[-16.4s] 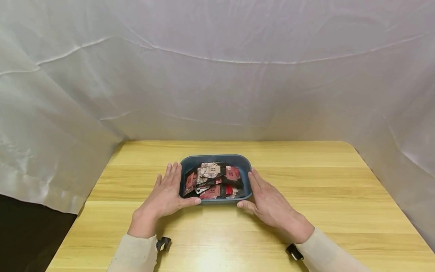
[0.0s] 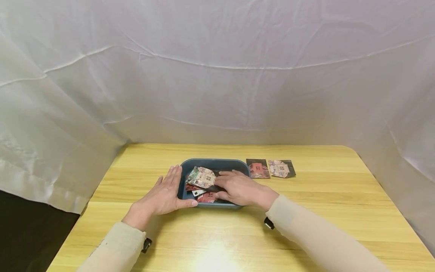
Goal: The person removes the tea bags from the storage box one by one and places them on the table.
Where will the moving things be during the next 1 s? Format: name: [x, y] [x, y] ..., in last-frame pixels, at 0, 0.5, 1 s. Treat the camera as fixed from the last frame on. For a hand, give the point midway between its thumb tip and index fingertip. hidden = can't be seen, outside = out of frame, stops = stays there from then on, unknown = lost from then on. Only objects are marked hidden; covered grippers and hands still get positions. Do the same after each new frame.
right hand: [216, 190] [217, 183] [211, 179]

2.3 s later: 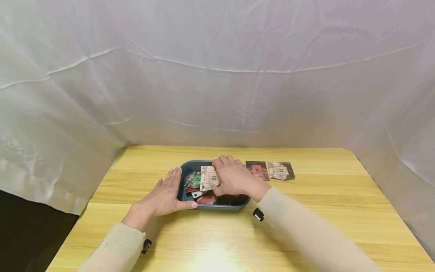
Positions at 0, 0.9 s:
pale pink and black tea bag: [213, 178] [226, 182]
right hand: [215, 178] [229, 182]

